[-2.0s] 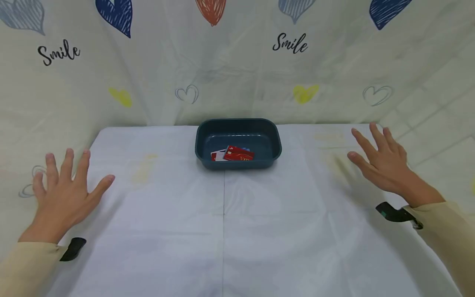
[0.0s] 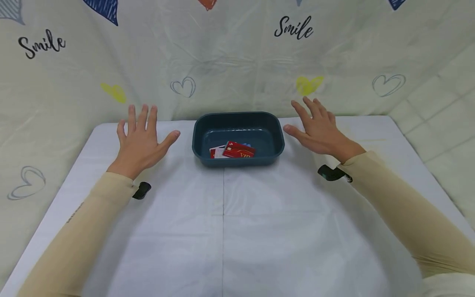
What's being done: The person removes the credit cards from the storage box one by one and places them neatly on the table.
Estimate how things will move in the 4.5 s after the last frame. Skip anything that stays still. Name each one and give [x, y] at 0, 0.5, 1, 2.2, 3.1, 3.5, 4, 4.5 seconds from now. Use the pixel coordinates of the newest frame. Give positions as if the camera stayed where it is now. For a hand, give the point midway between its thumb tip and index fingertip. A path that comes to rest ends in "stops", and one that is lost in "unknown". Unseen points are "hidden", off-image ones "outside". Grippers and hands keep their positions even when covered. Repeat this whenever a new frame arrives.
dark teal plastic storage box: [238, 139] [238, 139] [238, 139] [239, 140] [237, 146] [236, 149] [231, 155] [227, 161]
red VIP card: [239, 150] [239, 150] [239, 150] [239, 150] [238, 157] [237, 160] [233, 167] [228, 173]
right hand: [297, 115] [282, 118] [273, 120] [283, 127] [281, 136] [281, 141] [278, 148] [274, 153]

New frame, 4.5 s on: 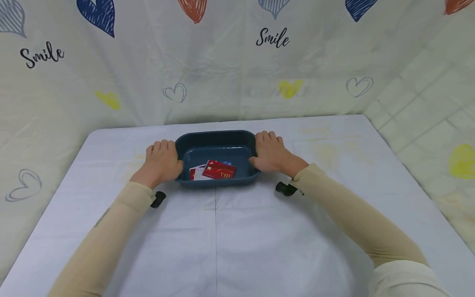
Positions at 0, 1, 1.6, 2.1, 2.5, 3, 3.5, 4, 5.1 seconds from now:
dark teal plastic storage box: [217, 158] [212, 173] [209, 180] [207, 188] [205, 193] stops
red VIP card: [219, 170] [214, 186] [212, 193] [210, 202] [208, 207] stops
left hand: [181, 154] [171, 171] [167, 179] [163, 189] [162, 191] [159, 195] stops
right hand: [260, 150] [257, 165] [257, 171] [256, 180] [255, 183] [255, 183] [255, 181] [238, 169] [205, 192]

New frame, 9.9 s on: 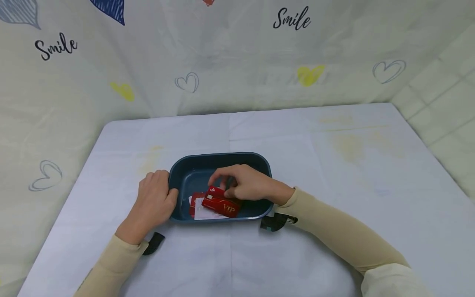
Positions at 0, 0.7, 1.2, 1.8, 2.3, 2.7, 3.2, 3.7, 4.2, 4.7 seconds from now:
red VIP card: [222, 202] [217, 201] [215, 198] [224, 187] [238, 177] [251, 167] [265, 159] [273, 155] [279, 151] [285, 147]
right hand: [224, 190] [222, 189] [223, 184] [235, 172] [253, 162] [266, 152] [282, 145] [290, 142] [295, 139] [301, 136]

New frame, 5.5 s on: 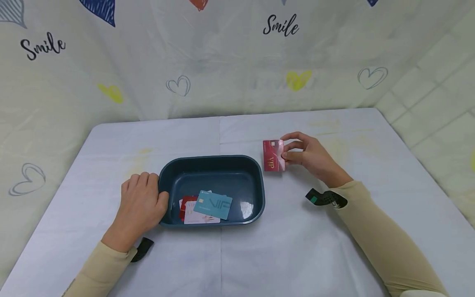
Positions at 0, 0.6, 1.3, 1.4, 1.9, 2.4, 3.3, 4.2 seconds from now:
red VIP card: [274, 155] [273, 159] [271, 163] [271, 163] [270, 166] stops
right hand: [288, 146] [286, 149] [284, 154] [284, 154] [284, 157] [284, 155] [280, 150] [259, 146]

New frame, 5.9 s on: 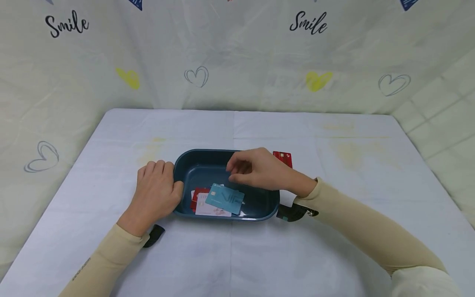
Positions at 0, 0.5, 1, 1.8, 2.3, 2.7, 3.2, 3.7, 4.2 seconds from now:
right hand: [236, 177] [229, 185] [225, 191] [226, 195] [227, 194] [228, 193] [226, 191] [229, 188] [234, 190]

